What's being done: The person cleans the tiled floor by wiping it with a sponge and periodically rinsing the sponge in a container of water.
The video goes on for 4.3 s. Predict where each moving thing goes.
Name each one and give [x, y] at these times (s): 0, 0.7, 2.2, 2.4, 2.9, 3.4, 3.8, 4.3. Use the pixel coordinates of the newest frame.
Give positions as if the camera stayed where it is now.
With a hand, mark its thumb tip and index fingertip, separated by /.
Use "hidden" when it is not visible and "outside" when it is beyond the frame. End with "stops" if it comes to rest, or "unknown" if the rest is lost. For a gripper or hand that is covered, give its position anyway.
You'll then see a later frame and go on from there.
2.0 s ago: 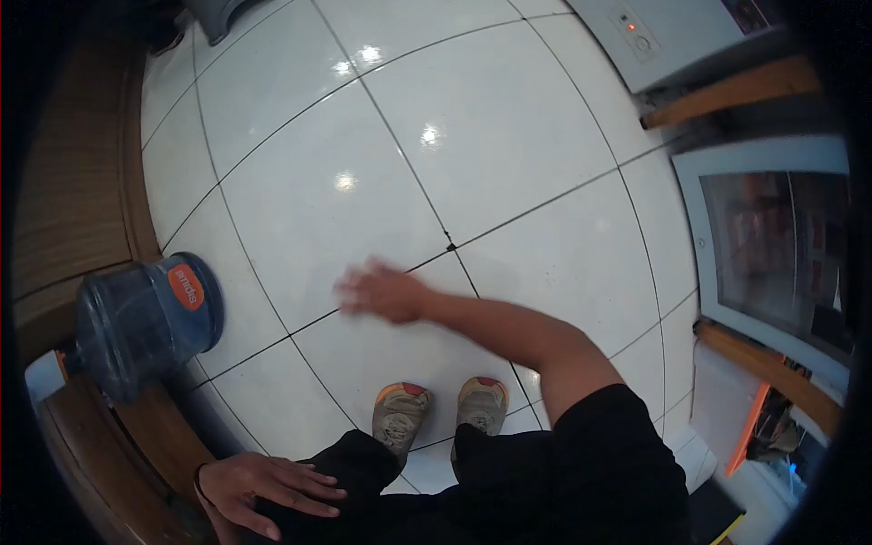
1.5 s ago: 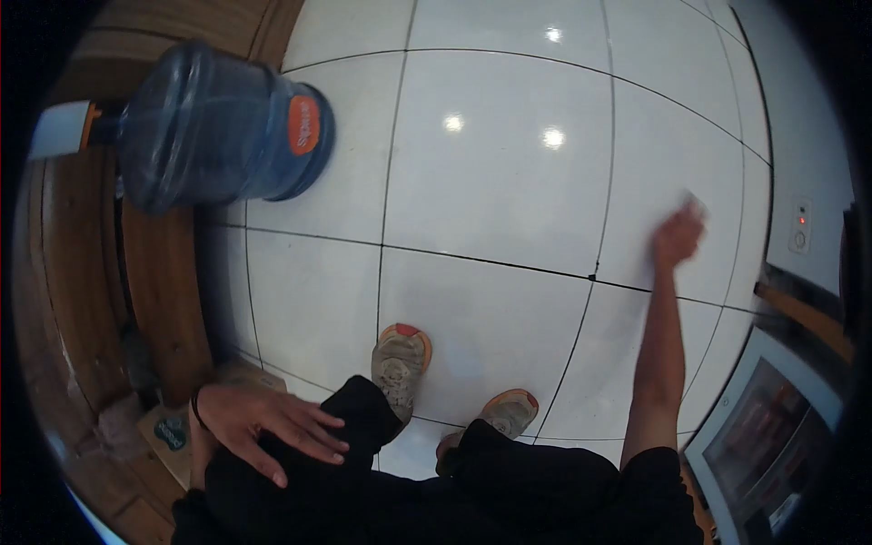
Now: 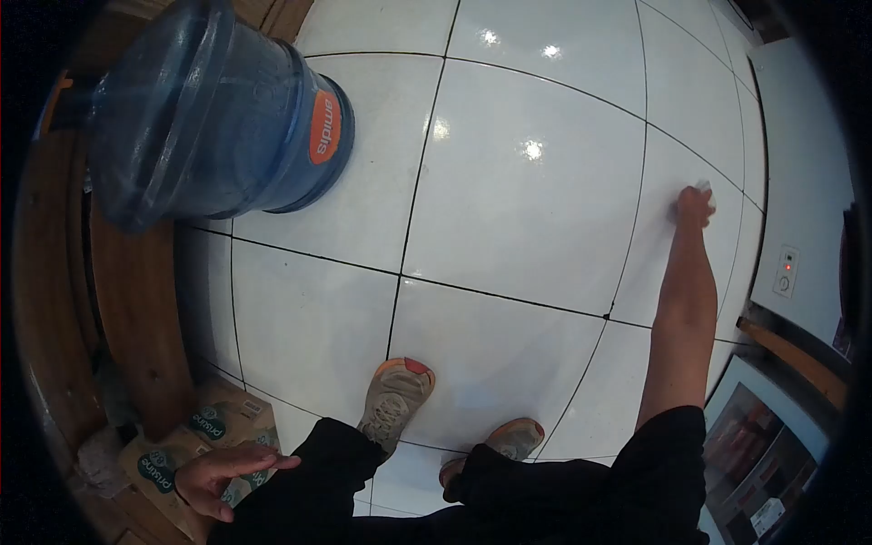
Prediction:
white rectangular sponge: [702, 192] [365, 190] [582, 524] [556, 503] [554, 502] [549, 517] [549, 513] [554, 518]
left hand: [236, 522]/[272, 455] [244, 512]/[267, 455] [521, 403]/[539, 376] [505, 412]/[525, 383] [491, 407]/[520, 378] [504, 399]/[530, 371] [492, 395]/[514, 365] unknown
right hand: [697, 190]/[708, 192] [373, 208]/[356, 199] [583, 526]/[586, 525] [549, 499]/[567, 506] [556, 503]/[558, 498] [568, 521]/[561, 516] [566, 512]/[562, 511] [569, 514]/[569, 510]

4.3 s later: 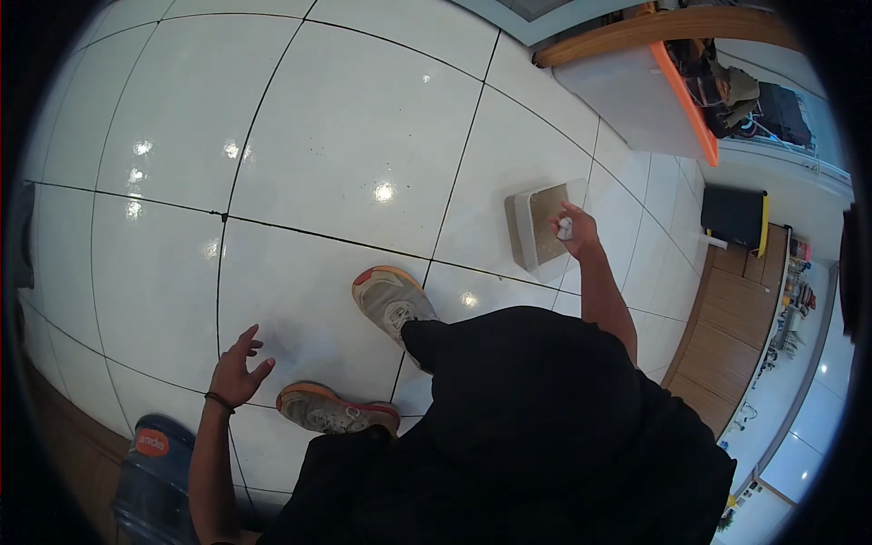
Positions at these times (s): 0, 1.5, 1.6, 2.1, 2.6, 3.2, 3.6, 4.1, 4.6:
white rectangular sponge: [564, 228] [571, 170] [542, 122] [345, 45] [127, 303] [122, 136] [188, 60] [149, 396] [396, 11]
right hand: [564, 206]/[560, 202] [592, 152]/[557, 148] [554, 101]/[526, 103] [327, 36]/[353, 16] [138, 316]/[121, 301] [129, 149]/[125, 138] [177, 63]/[195, 45] [154, 392]/[141, 394] [388, 21]/[388, 6]

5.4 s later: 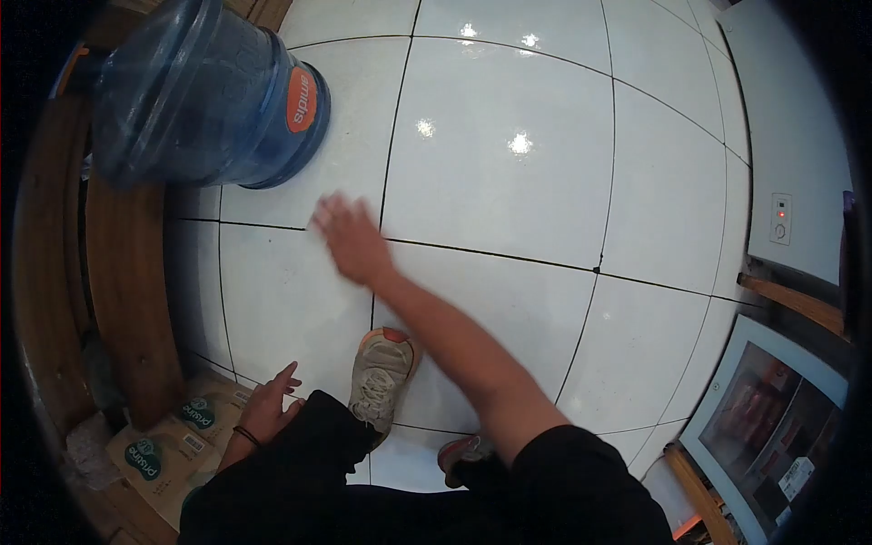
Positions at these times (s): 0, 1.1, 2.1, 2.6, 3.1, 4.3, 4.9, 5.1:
white rectangular sponge: [327, 221] [687, 339] [371, 221] [666, 319] [610, 268] [649, 323] [517, 252] [618, 244]
left hand: [302, 405]/[293, 365] [353, 356]/[376, 316] [308, 402]/[302, 369] [357, 357]/[373, 326] [336, 364]/[345, 332] [336, 351]/[341, 303] [314, 339]/[306, 307] [295, 373]/[288, 346]
right hand: [333, 241]/[318, 217] [679, 337]/[694, 339] [376, 242]/[368, 210] [656, 321]/[677, 317] [591, 276]/[620, 259] [637, 326]/[661, 323] [504, 276]/[526, 246] [603, 241]/[633, 237]

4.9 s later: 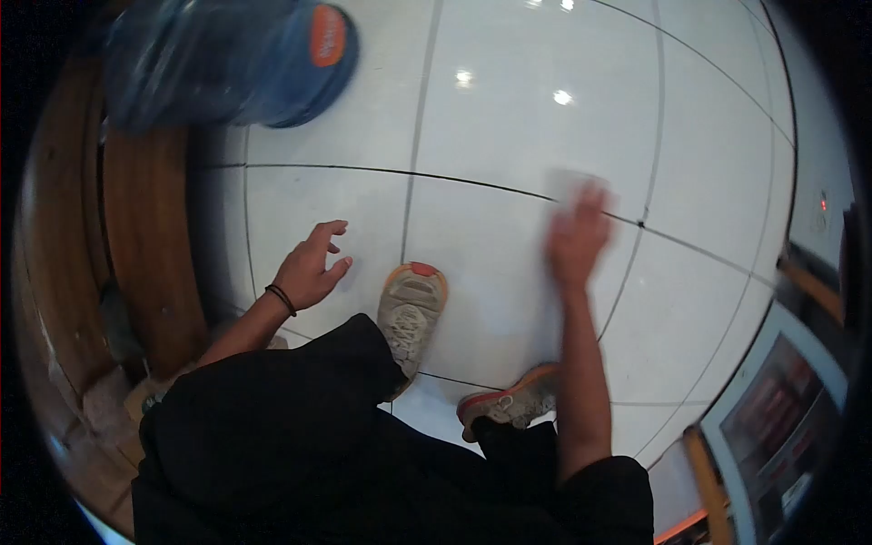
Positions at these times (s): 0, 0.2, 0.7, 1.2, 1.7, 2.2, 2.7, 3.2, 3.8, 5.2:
white rectangular sponge: [575, 189] [675, 201] [292, 254] [302, 261] [299, 332] [318, 216] [723, 238] [647, 271] [464, 224] [328, 376]
left hand: [347, 262]/[342, 226] [322, 300]/[317, 272] [315, 380]/[307, 357] [313, 395]/[299, 371] [315, 397]/[302, 374] [294, 391]/[302, 385] [315, 429]/[327, 413] [352, 345]/[319, 338] [357, 334]/[321, 337] unknown
right hand: [559, 214]/[585, 184] [660, 195]/[689, 198] [300, 269]/[286, 259] [315, 264]/[297, 258] [307, 337]/[292, 335] [338, 225]/[307, 216] [713, 242]/[735, 229] [631, 283]/[659, 264] [450, 236]/[473, 211] [339, 380]/[319, 374]

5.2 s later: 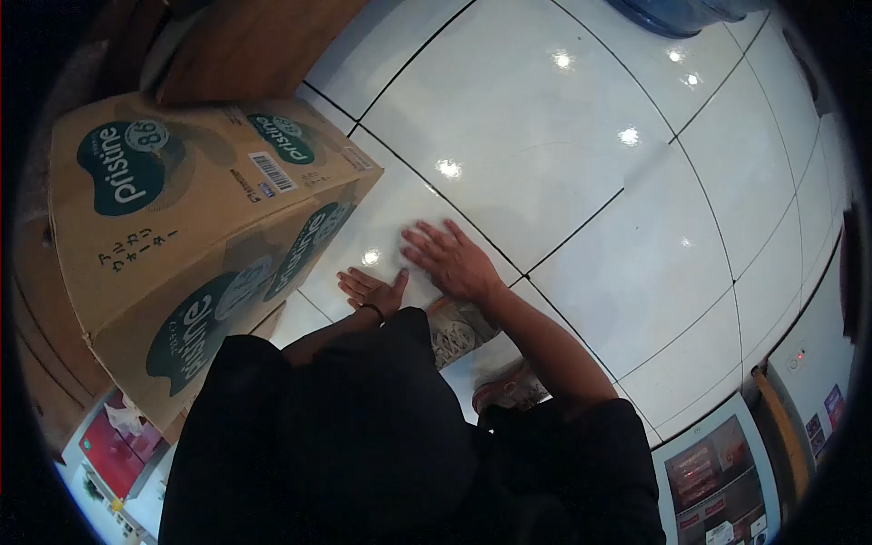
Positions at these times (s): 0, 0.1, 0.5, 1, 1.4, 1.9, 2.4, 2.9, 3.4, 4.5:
white rectangular sponge: [420, 249] [445, 233] [680, 194] [559, 199] [722, 328] [475, 238] [695, 433] [592, 480] [581, 450] [575, 464]
right hand: [432, 261]/[407, 240] [466, 253]/[443, 230] [660, 199]/[685, 180] [552, 223]/[549, 196] [710, 321]/[722, 331] [463, 264]/[459, 240] [703, 424]/[704, 394] [586, 474]/[602, 467] [564, 444]/[587, 442] [585, 459]/[578, 450]

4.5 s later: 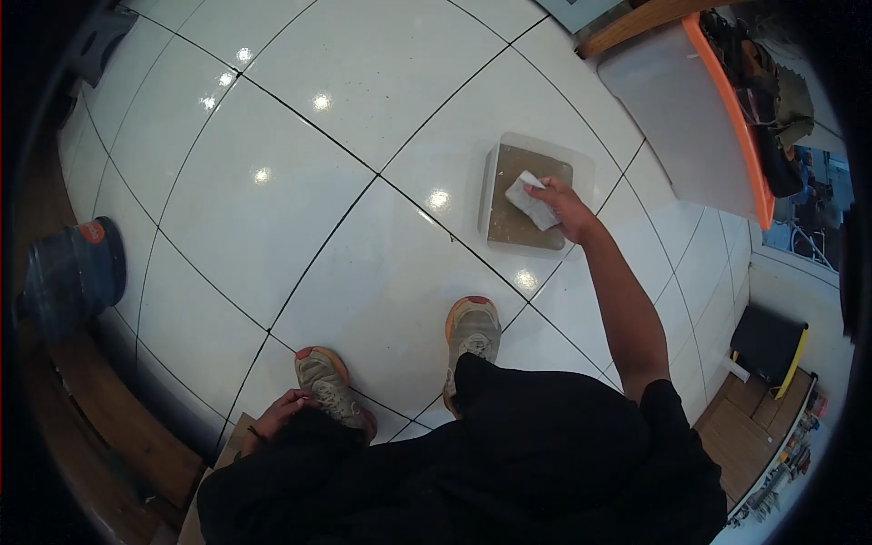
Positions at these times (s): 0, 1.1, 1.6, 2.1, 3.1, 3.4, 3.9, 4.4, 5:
left hand: [301, 399]/[312, 395] [298, 398]/[305, 389] [298, 395]/[305, 389] [295, 393]/[301, 384] stops
right hand: [527, 180]/[529, 186] [514, 138]/[521, 131] [609, 126]/[609, 130] [543, 199]/[551, 182] [540, 201]/[519, 184] [553, 163]/[523, 183] [533, 172]/[534, 193] [538, 173]/[530, 184] [538, 179]/[523, 185]

